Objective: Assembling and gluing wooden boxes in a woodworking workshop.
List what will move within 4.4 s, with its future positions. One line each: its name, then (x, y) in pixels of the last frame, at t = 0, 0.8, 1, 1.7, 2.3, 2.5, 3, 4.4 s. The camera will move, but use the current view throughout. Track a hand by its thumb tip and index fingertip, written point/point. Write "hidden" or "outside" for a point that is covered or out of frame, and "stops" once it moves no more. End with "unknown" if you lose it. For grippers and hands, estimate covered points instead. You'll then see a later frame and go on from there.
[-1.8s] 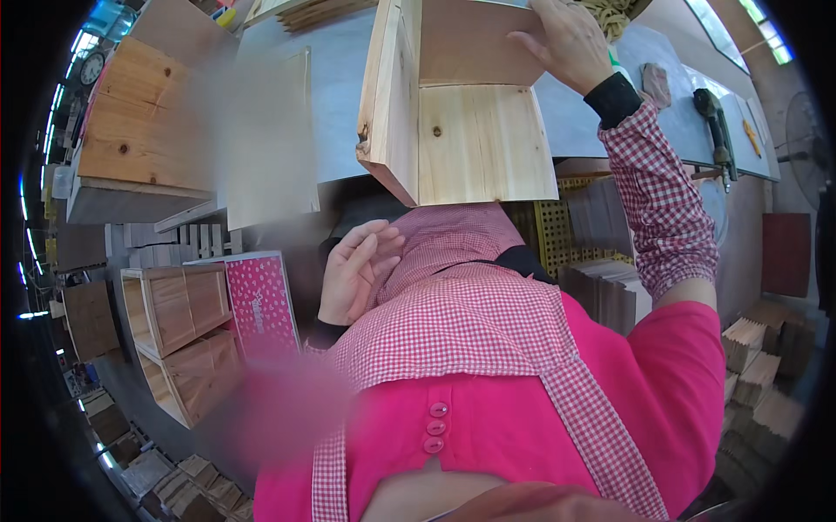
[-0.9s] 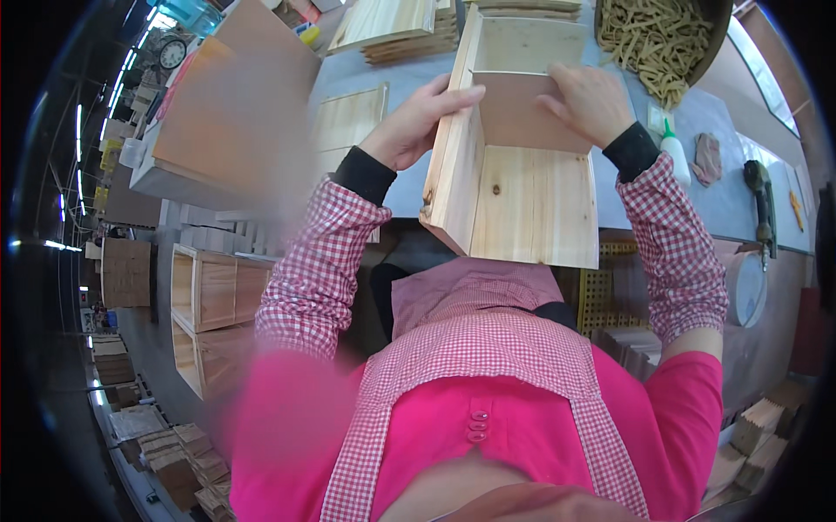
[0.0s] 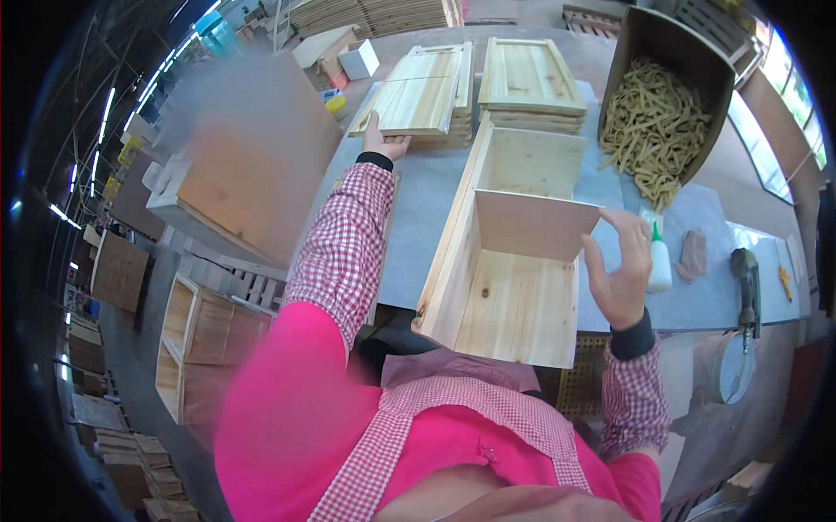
wooden box body with plywood base: (512, 241) (512, 241) (512, 241) (464, 248) (468, 247) (470, 248) (496, 247) (519, 254)
cross-braced wooden side panel: (411, 91) (625, 245) (714, 271) (660, 289) (655, 284) (651, 282) (628, 267) (608, 280)
left hand: (378, 109)/(392, 121) (504, 242)/(557, 245) (493, 255)/(518, 245) (485, 114)/(485, 108) (494, 122)/(486, 122) (496, 123)/(488, 124) (494, 125)/(491, 126) (510, 188)/(505, 187)
right hand: (589, 241)/(603, 214) (600, 223)/(611, 194) (690, 310)/(713, 288) (619, 342)/(643, 314) (605, 347)/(611, 331) (602, 351)/(611, 328) (590, 355)/(600, 320) (636, 232)/(609, 245)

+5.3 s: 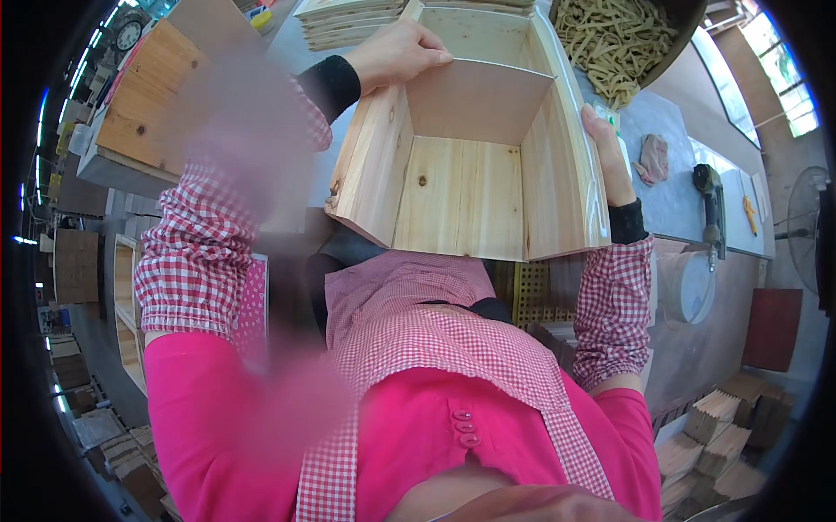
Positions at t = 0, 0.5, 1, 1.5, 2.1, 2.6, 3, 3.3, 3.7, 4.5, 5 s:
wooden box body with plywood base: (457, 141) (454, 149) (455, 143) (454, 144) (454, 146) (453, 147) (451, 148) (452, 148) (445, 157) (462, 142) (462, 146)
cross-braced wooden side panel: (564, 157) (561, 161) (557, 154) (555, 156) (553, 157) (554, 157) (552, 160) (549, 159) (544, 164) (563, 154) (562, 152)
left hand: (444, 59)/(438, 61) (458, 55)/(448, 64) (442, 61)/(431, 67) (444, 61)/(429, 67) (449, 58)/(434, 65) (450, 55)/(435, 61) (449, 56)/(431, 62) (449, 55)/(432, 58) (401, 15)/(424, 22) (409, 18)/(417, 9) (472, 70)/(429, 46)
right hand: (586, 115)/(561, 118) (594, 109)/(564, 108) (594, 115)/(569, 112) (592, 113)/(566, 115) (594, 112)/(571, 115) (595, 109)/(561, 103) (596, 108)/(564, 104) (596, 108)/(565, 108) (597, 139)/(558, 128) (579, 173)/(563, 155) (576, 175)/(563, 158)

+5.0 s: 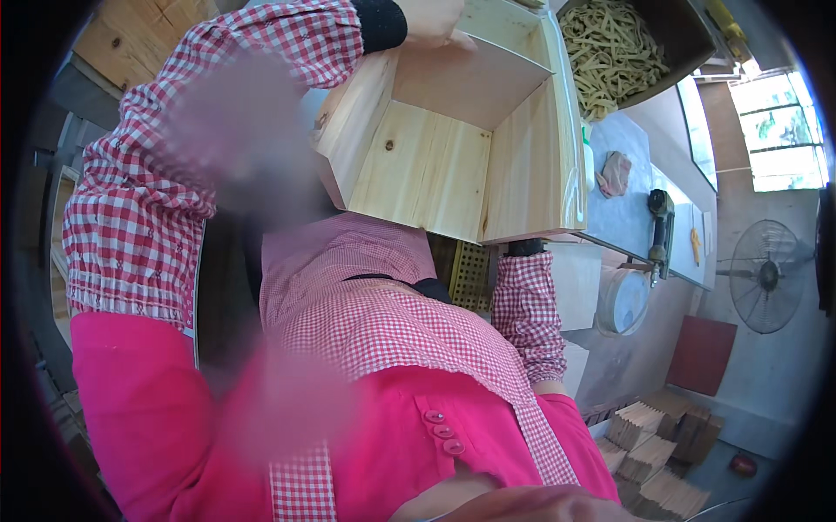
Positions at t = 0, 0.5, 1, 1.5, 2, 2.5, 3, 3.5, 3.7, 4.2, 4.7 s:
wooden box body with plywood base: (441, 117) (439, 120) (438, 117) (453, 116) (411, 258) (411, 258) (411, 258) (389, 202) (399, 193) (414, 201) (430, 195)
cross-braced wooden side panel: (536, 146) (536, 144) (535, 150) (536, 145) (496, 235) (496, 235) (496, 235) (481, 238) (489, 236) (503, 242) (519, 232)
framed wooden side panel: hidden hidden (234, 101) (234, 101) (207, 82) (549, 17) (489, 44) (461, 61) (464, 65) (470, 85) (493, 98)
left hand: (472, 47)/(435, 15) outside (378, 62)/(386, 64) (269, 154)/(272, 154) (188, 98)/(199, 85) (537, 158)/(546, 135) (484, 151)/(507, 107) (350, 150)/(347, 79) (341, 147)/(346, 86) (324, 146)/(340, 101) (298, 132)/(312, 93)
right hand: (542, 172)/(531, 154) (542, 172)/(533, 154) (531, 178)/(526, 161) (540, 193)/(546, 178) (631, 231)/(628, 207) (569, 238)/(584, 152) (545, 166)/(535, 124) (541, 173)/(513, 123) (536, 172)/(516, 134) (546, 195)/(563, 144) (562, 220)/(590, 183)

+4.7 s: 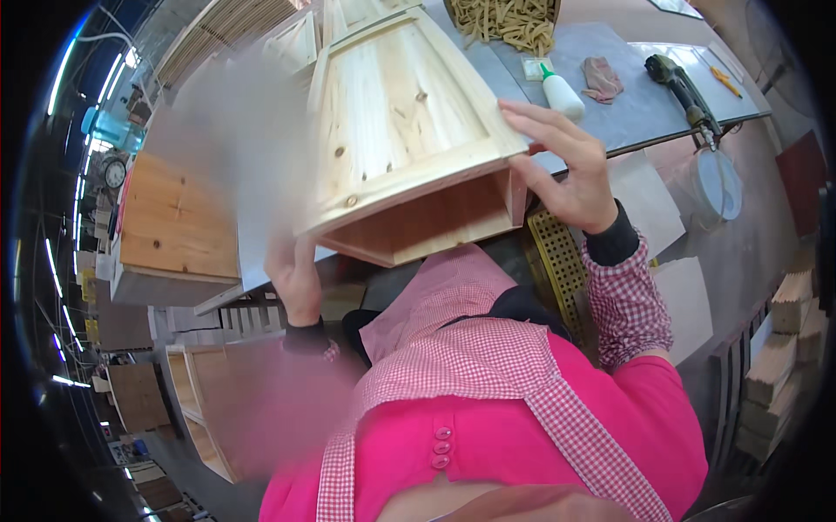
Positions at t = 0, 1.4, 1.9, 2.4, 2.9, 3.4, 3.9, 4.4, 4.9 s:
wooden box body with plywood base: (418, 215) (421, 216) (421, 216) (421, 216) (421, 216) (401, 153) (403, 141) (412, 157) (413, 150)
framed wooden side panel: (398, 117) (381, 114) (381, 114) (381, 114) (381, 114) (368, 105) (381, 108) (382, 117) (402, 112)
tan rubber band: hidden outside (356, 212) (372, 187) (412, 141) (327, 44) (327, 44) (334, 108) (355, 38)
left hand: (307, 232)/(299, 203) (218, 188)/(218, 161) (360, 259)/(344, 219) (275, 259)/(267, 274) (357, 262)/(358, 245) (485, 164)/(511, 123) (522, 174)/(542, 148) (336, 240)/(315, 199) (321, 248)/(307, 217)
right hand: (521, 157)/(513, 109) outside (370, 237)/(378, 209) (610, 128)/(613, 142) (534, 159)/(536, 156) (526, 135)/(520, 128) (459, 40)/(461, 39) (349, 93)/(355, 81) (366, 45)/(374, 38)

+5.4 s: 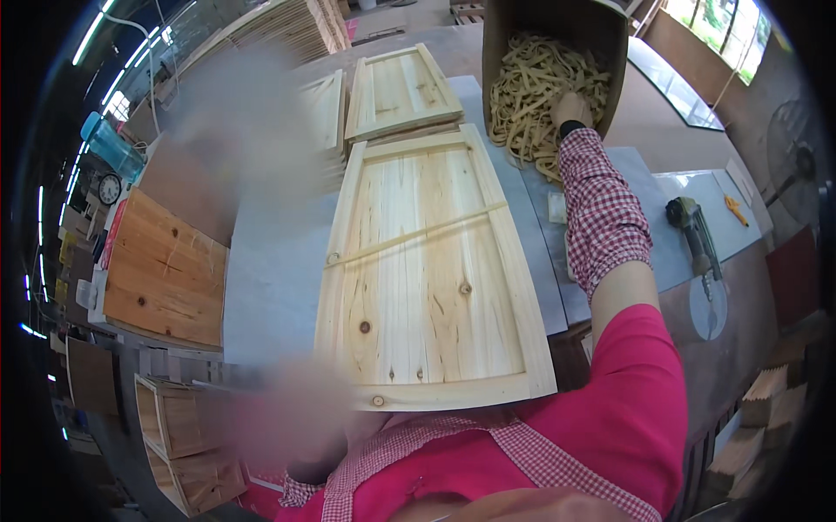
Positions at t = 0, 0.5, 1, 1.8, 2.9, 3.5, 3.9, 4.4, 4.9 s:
wooden box body with plywood base: (425, 287) (424, 289) (431, 318) (431, 318) (431, 318) (431, 318) (431, 318) (463, 251) (355, 246)
framed wooden side panel: (421, 268) (418, 276) (421, 280) (421, 280) (421, 280) (421, 280) (421, 280) (459, 221) (193, 177)
tan rubber band: hidden (539, 40) (544, 57) (539, 88) (397, 368) (329, 343) (375, 353) stops
left hand: (325, 401)/(312, 370) (328, 390)/(313, 360) (318, 403)/(289, 345) (290, 379)/(261, 340) (317, 426)/(306, 425) (356, 388)/(365, 372) (309, 327)/(313, 307) (384, 175)/(384, 179) (238, 249)/(249, 234)
right hand: (554, 97)/(561, 106) (546, 27)/(551, 30) (552, 31)/(553, 35) (543, 80)/(547, 83) (591, 365)/(609, 368) (539, 356)/(545, 354) (585, 299)/(584, 285) (497, 137)/(500, 154) (458, 160)/(474, 110)

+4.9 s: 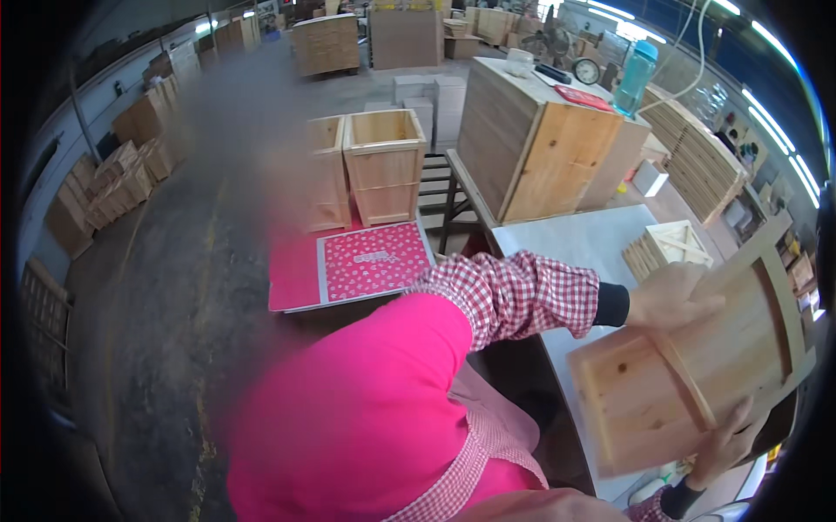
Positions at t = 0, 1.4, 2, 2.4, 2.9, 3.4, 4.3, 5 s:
wooden box body with plywood base: (686, 365) (645, 346) (662, 363) (648, 346) (656, 335) (666, 342) (664, 371) (686, 334)
framed wooden side panel: (731, 268) hidden hidden hidden (651, 266) hidden hidden hidden
left hand: (710, 313)/(697, 303) (725, 378)/(747, 370) (729, 391)/(734, 374) (699, 305)/(711, 285) (604, 266)/(602, 281) (626, 305)/(621, 315) (601, 320)/(605, 318) (695, 248)/(699, 264)
right hand: (740, 401)/(751, 395) (667, 382)/(647, 389) (672, 433)/(682, 421) (739, 355)/(746, 341) (770, 380)/(773, 377) (745, 383)/(742, 385) (734, 399)/(736, 390) (720, 407)/(714, 406)

